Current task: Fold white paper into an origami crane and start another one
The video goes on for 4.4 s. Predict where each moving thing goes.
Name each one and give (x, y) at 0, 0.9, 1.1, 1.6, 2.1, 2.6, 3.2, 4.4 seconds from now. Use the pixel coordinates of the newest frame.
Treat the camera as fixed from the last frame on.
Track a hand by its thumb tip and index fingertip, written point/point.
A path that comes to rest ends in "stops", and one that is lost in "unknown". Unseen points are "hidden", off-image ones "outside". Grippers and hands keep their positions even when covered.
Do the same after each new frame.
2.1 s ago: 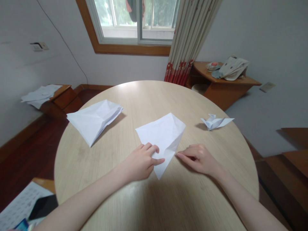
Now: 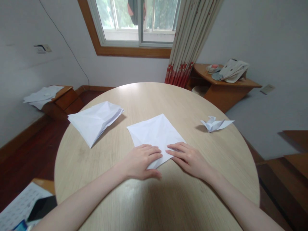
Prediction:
white square sheet of paper: (155, 140) (154, 138) (154, 138) (154, 139) (153, 141) (143, 161) (136, 179) (138, 181)
left hand: (163, 178)/(163, 157) (153, 144)/(145, 150) (151, 142)/(143, 150) (150, 140)/(143, 140) (145, 141)/(144, 138) (151, 165)/(146, 158) (161, 178)/(155, 174) (163, 178)/(153, 174)
right hand: (173, 155)/(165, 153) (171, 150)/(174, 156) (171, 149)/(175, 156) (172, 148)/(175, 155) (173, 148)/(177, 153) (168, 157)/(174, 163) (164, 168)/(169, 170) (178, 157)/(179, 161)

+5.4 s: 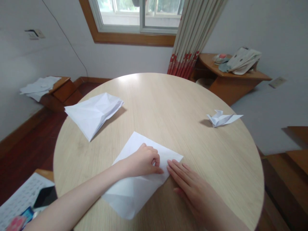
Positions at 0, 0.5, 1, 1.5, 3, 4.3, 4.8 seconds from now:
left hand: (163, 174)/(155, 170) (161, 171)/(155, 168) (161, 169)/(155, 168) (160, 168)/(154, 168) (158, 170)/(158, 162) stops
right hand: (178, 187)/(165, 168) (173, 187)/(167, 167) (172, 186)/(166, 166) (174, 186)/(168, 167) (170, 191)/(165, 170) (185, 173)/(179, 160) (160, 204)/(161, 182)

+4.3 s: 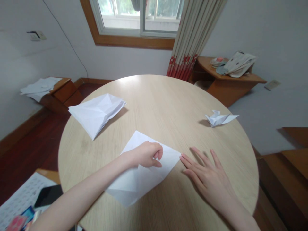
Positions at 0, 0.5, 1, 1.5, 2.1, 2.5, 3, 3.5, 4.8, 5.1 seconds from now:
white square sheet of paper: (141, 168) (141, 168) (142, 167) (142, 166) (141, 167) (139, 173) (146, 181) (146, 170) (158, 142) (159, 141)
left hand: (159, 168)/(158, 160) (159, 168)/(157, 160) (160, 168)/(158, 160) (160, 168)/(157, 159) (161, 169)/(157, 160) (155, 160)/(155, 160) (170, 191)/(157, 161) (162, 184)/(157, 154) (157, 142)/(158, 130) (156, 142)/(157, 130)
right hand: (185, 170)/(179, 158) (162, 199)/(162, 179) (179, 174)/(176, 163) (184, 166)/(180, 157) (178, 173)/(169, 157) (177, 171)/(168, 157) (183, 170)/(172, 158) (181, 176)/(173, 163) (170, 154)/(163, 150) (172, 152)/(165, 135)

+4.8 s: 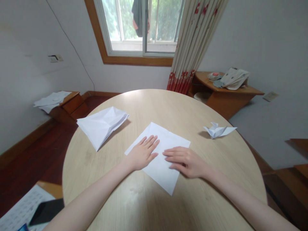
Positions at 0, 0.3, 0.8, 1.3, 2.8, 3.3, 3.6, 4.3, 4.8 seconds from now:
white square sheet of paper: (159, 153) (160, 153) (160, 143) (160, 142) (161, 137) (164, 139) (168, 138) (170, 139) (167, 141)
left hand: (158, 154)/(159, 141) (157, 153)/(158, 142) (169, 176)/(161, 162) (157, 165)/(160, 155) (154, 157)/(156, 152) (156, 155)/(152, 158) (154, 153)/(152, 157) (155, 155)/(154, 158) (159, 163)/(156, 167)
right hand: (171, 167)/(164, 162) (174, 164)/(166, 147) (169, 160)/(167, 144) (173, 166)/(169, 151) (177, 146)/(180, 152) (183, 139)/(188, 148) (186, 136)/(193, 145) (178, 158)/(168, 154) (172, 155)/(168, 157)

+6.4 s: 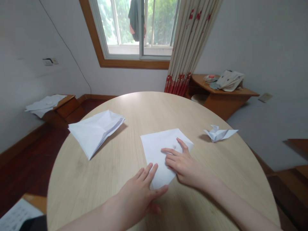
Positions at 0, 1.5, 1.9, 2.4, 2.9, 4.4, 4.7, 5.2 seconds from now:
left hand: (159, 211)/(168, 187) (164, 207)/(162, 193) (164, 201)/(163, 187) (168, 191)/(168, 181) (171, 188)/(168, 182) (174, 192)/(173, 175) (172, 195)/(171, 180) (172, 190)/(169, 182)
right hand: (177, 166)/(169, 170) (176, 168)/(169, 172) (175, 167)/(169, 171) (169, 164)/(167, 166) (170, 160)/(161, 155) (170, 161)/(164, 158) (169, 162)/(164, 158) (170, 158)/(162, 150)

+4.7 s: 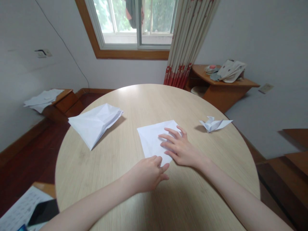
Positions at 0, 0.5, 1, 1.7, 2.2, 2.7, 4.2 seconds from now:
white square sheet of paper: (158, 142) (158, 142) (157, 142) (158, 143) (158, 144) (156, 140) (154, 133)
left hand: (167, 179)/(167, 166) (167, 175)/(165, 168) (171, 171)/(171, 161) (171, 172)/(172, 161) (159, 157)/(161, 154) (156, 154)/(157, 145) (155, 160)/(157, 147)
right hand: (165, 151)/(161, 148) (166, 148)/(159, 141) (169, 142)/(165, 125) (169, 143)/(163, 128) (171, 143)/(162, 137) (173, 145)/(165, 142) (163, 153)/(157, 138)

